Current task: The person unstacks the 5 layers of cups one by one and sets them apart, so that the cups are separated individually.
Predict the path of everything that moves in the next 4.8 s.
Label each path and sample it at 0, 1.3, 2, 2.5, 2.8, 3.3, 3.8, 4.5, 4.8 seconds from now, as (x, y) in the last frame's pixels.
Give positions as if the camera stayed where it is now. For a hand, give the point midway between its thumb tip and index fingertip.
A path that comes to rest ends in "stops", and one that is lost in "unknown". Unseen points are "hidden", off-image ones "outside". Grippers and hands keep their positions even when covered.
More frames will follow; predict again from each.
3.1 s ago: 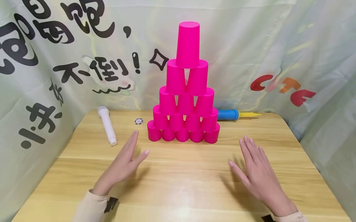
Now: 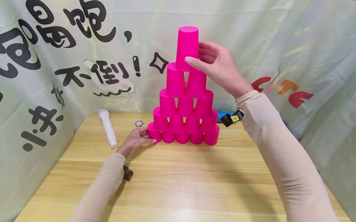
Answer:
pink plastic cup: (187, 49) (234, 40) (257, 85) (247, 116) (240, 125) (234, 130) stops
right hand: (194, 49) (235, 46) (261, 88) (252, 117) (244, 126) (239, 131) (239, 133) (240, 130) (244, 120)

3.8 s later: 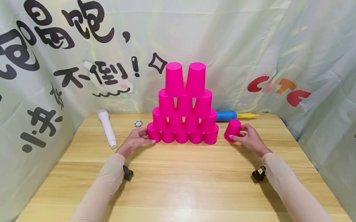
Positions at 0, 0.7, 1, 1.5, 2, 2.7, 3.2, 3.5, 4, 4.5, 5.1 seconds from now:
pink plastic cup: (196, 80) (196, 80) (196, 80) (196, 80) (196, 80) (196, 79) (197, 78) (207, 75) (231, 77) (253, 93) (261, 115)
right hand: (238, 133) (239, 130) (243, 120) (241, 95) (216, 82) (197, 76) (199, 74) (209, 70) (235, 73) (258, 90) (266, 112)

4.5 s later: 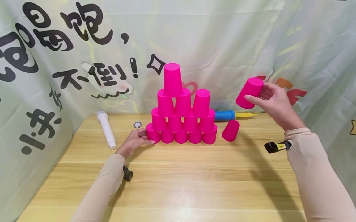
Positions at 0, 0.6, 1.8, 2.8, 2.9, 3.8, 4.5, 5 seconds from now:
pink plastic cup: (250, 93) (259, 114) (246, 132) stops
right hand: (255, 90) (264, 111) (251, 130) (249, 126) (251, 124) (233, 80) (186, 77) (174, 77)

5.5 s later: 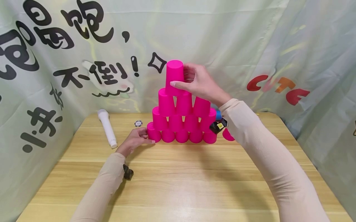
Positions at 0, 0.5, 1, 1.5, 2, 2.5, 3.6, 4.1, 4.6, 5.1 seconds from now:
pink plastic cup: (175, 77) (189, 73) (231, 79) (264, 97) (277, 116) (271, 130) (263, 134) stops
right hand: (176, 75) (191, 70) (235, 78) (270, 96) (283, 117) (275, 130) (267, 132) (273, 121) (265, 105) (232, 101)

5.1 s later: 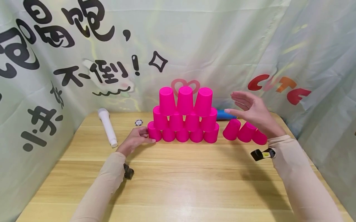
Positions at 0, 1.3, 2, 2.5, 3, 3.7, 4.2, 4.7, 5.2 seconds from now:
pink plastic cup: (204, 102) (207, 100) (243, 100) (276, 105) (290, 115) (287, 129) (282, 134) stops
right hand: (233, 101) (208, 97) (246, 97) (280, 103) (295, 113) (290, 127) (284, 133) (284, 133) (290, 114)

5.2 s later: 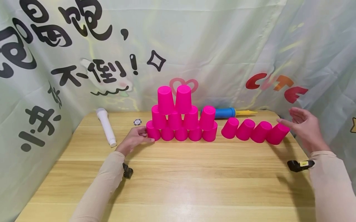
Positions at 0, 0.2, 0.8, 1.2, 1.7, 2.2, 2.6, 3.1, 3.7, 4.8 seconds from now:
pink plastic cup: (184, 99) (184, 99) (184, 99) (184, 99) (184, 99) (184, 99) (185, 98) (199, 101) (233, 116) (282, 143)
right hand: (288, 112) (286, 103) (242, 92) (211, 93) (192, 97) (187, 98) (188, 96) (202, 100) (236, 116) (290, 143)

